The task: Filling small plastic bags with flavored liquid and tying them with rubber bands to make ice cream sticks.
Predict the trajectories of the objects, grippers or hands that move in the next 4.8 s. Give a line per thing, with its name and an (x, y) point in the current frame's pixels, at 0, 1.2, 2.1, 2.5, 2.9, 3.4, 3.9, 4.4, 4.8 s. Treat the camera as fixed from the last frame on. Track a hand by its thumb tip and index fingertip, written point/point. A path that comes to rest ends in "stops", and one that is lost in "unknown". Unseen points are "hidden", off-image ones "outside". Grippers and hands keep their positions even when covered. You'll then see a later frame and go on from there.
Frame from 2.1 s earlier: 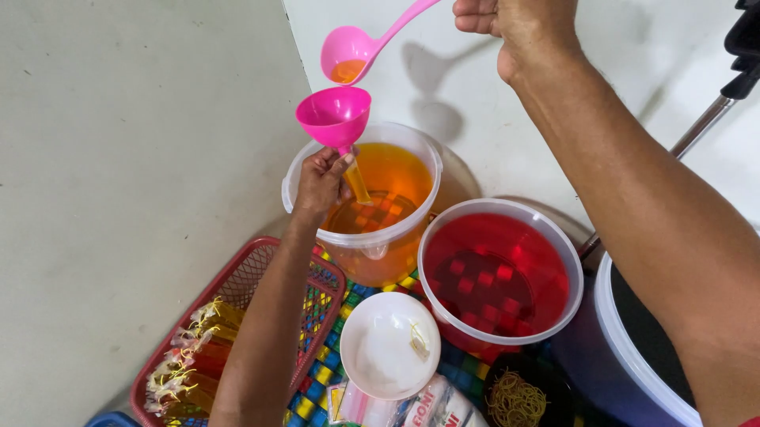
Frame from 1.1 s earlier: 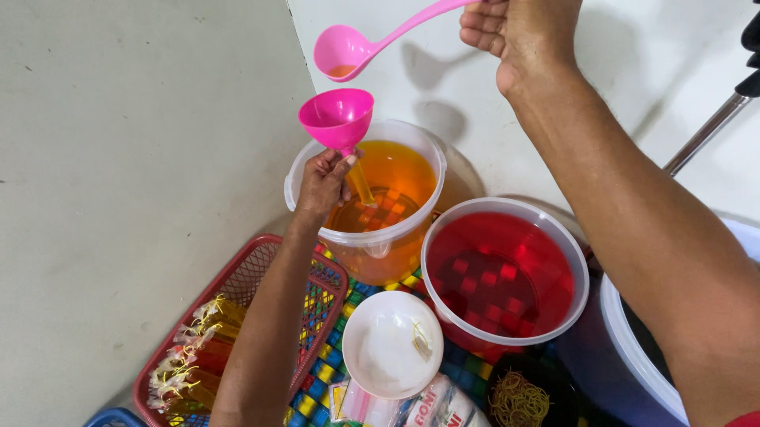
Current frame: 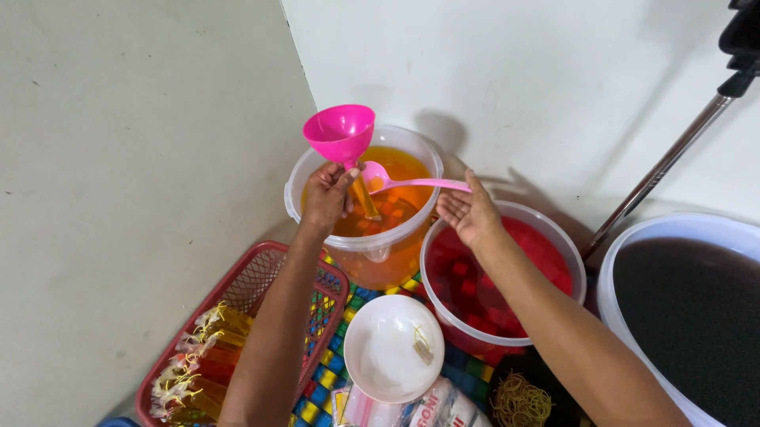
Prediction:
pink plastic ladle: (406, 183) (381, 195) stops
pink plastic funnel: (341, 136) (351, 117) (390, 124) (390, 138) (393, 243) (384, 351) (402, 338) stops
small plastic bag of orange liquid: (365, 198) (363, 203) (357, 196) (364, 190) (354, 200) (360, 204) (360, 207) (375, 207) (378, 189)
right hand: (469, 170)/(455, 193) (362, 140)/(368, 132) (395, 155)/(398, 152) (396, 166)/(401, 167) (404, 276)/(406, 269) (396, 361)/(397, 355) (371, 209)/(369, 192) (365, 185)/(364, 179) (383, 161)/(373, 167)

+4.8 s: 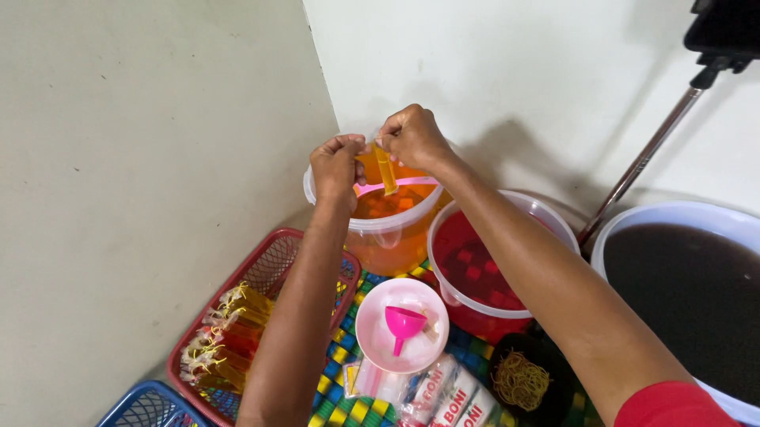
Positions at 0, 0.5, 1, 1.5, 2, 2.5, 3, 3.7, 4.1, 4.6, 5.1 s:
small plastic bag of orange liquid: (385, 168) (414, 274) (443, 360) (459, 353) (527, 281) (527, 264) (526, 250) hidden hidden (524, 372) (532, 371)
left hand: (359, 141)/(360, 139) (407, 255)/(428, 272) (424, 362)/(433, 364) (447, 354)/(456, 363) (517, 264)/(527, 276) (502, 221)/(492, 212) (503, 249)/(502, 244) (490, 358)/(486, 361) (494, 369)/(490, 371) (511, 370)/(513, 362) (514, 355)/(516, 352)
right hand: (389, 142)/(380, 147) (423, 264)/(422, 270) (447, 373)/(444, 376) (467, 369)/(472, 378) (536, 285)/(543, 296) (534, 235)/(540, 250) (527, 327)/(522, 322) (503, 353)/(502, 350) (511, 348)/(511, 351) (519, 354)/(513, 350) (535, 343)/(526, 341)

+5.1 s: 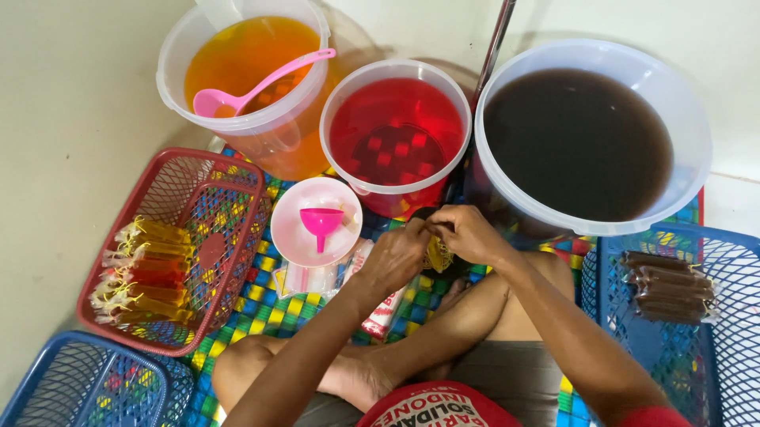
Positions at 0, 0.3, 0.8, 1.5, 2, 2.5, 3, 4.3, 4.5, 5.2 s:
small plastic bag of orange liquid: (437, 253) (429, 184) (507, 90) (521, 256) (536, 239) (512, 209) (378, 241) (339, 269) (341, 279) (346, 288)
yellow rubber band: (430, 225) (426, 159) (421, 153) hidden hidden hidden (381, 208) (336, 256) (338, 260) (342, 277)
left hand: (419, 242)/(422, 239) (401, 172)/(405, 174) (425, 76)/(430, 89) (420, 193)/(434, 175) (436, 190)/(459, 165) (440, 237)/(444, 213) (364, 238)/(365, 218) (335, 288)/(329, 267) (334, 278)/(336, 267) (333, 302)/(337, 304)
right hand: (436, 226)/(428, 226) (435, 169)/(441, 174) (408, 188)/(424, 191) (435, 120)/(427, 140) (412, 147)/(403, 149) (440, 197)/(439, 210) (409, 200)/(390, 206) (351, 260)/(342, 255) (348, 261)/(343, 261) (355, 274)/(352, 278)

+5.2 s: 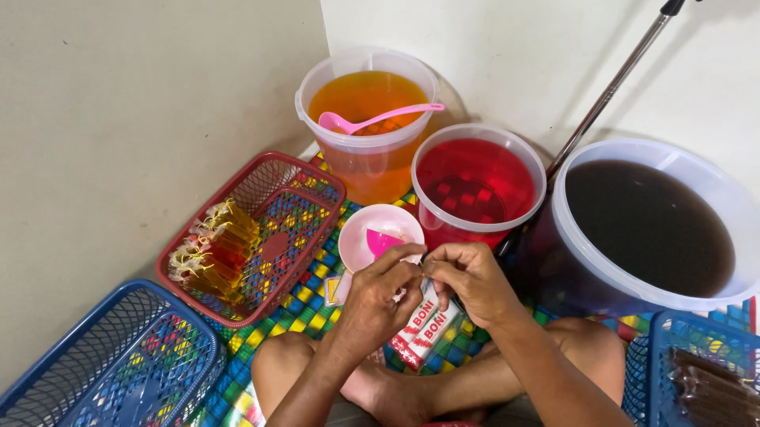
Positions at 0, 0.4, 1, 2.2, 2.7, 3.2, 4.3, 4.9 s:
small plastic bag of orange liquid: (423, 273) (418, 276) (418, 296) (396, 300) (373, 307) (257, 209) hidden hidden
yellow rubber band: (422, 263) (418, 267) (419, 291) hidden hidden (269, 193) hidden hidden
left hand: (417, 277)/(422, 278) (414, 277)/(416, 278) (415, 292)/(417, 291) (386, 265)/(385, 263) (361, 289)/(362, 288) (257, 236)/(255, 228) (272, 231)/(273, 224) (372, 291)/(373, 290)
right hand: (427, 268)/(423, 271) (424, 270)/(413, 266) (425, 296)/(422, 295) (418, 351)/(413, 342) (389, 316)/(385, 302) (263, 209)/(263, 194) (278, 207)/(277, 202) (469, 250)/(463, 253)

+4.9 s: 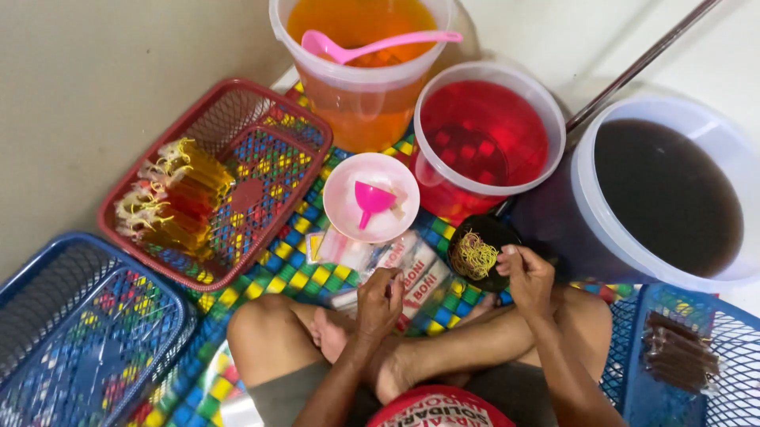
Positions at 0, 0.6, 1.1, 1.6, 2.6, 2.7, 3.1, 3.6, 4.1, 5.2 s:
bunch of brown ice sticks: (680, 353) (680, 353) (680, 353) (759, 424) outside outside outside outside outside outside
left hand: (399, 275)/(400, 274) (426, 290)/(424, 287) unknown
right hand: (512, 249)/(504, 250) (511, 263)/(506, 263) (518, 283)/(516, 275) outside outside outside outside outside outside outside

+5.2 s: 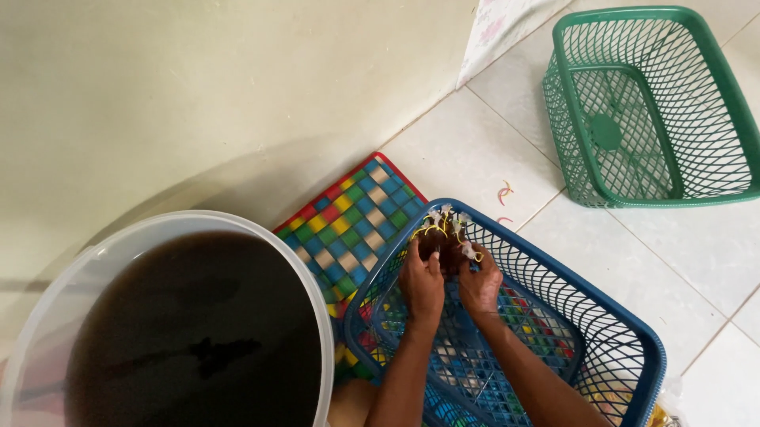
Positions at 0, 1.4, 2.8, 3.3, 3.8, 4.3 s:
bunch of brown ice sticks: (445, 242) (445, 231) (404, 276) stops
left hand: (433, 254)/(417, 242) (444, 252)/(440, 245) outside outside outside outside
right hand: (465, 255)/(467, 246) (463, 241)/(474, 224) outside outside outside outside

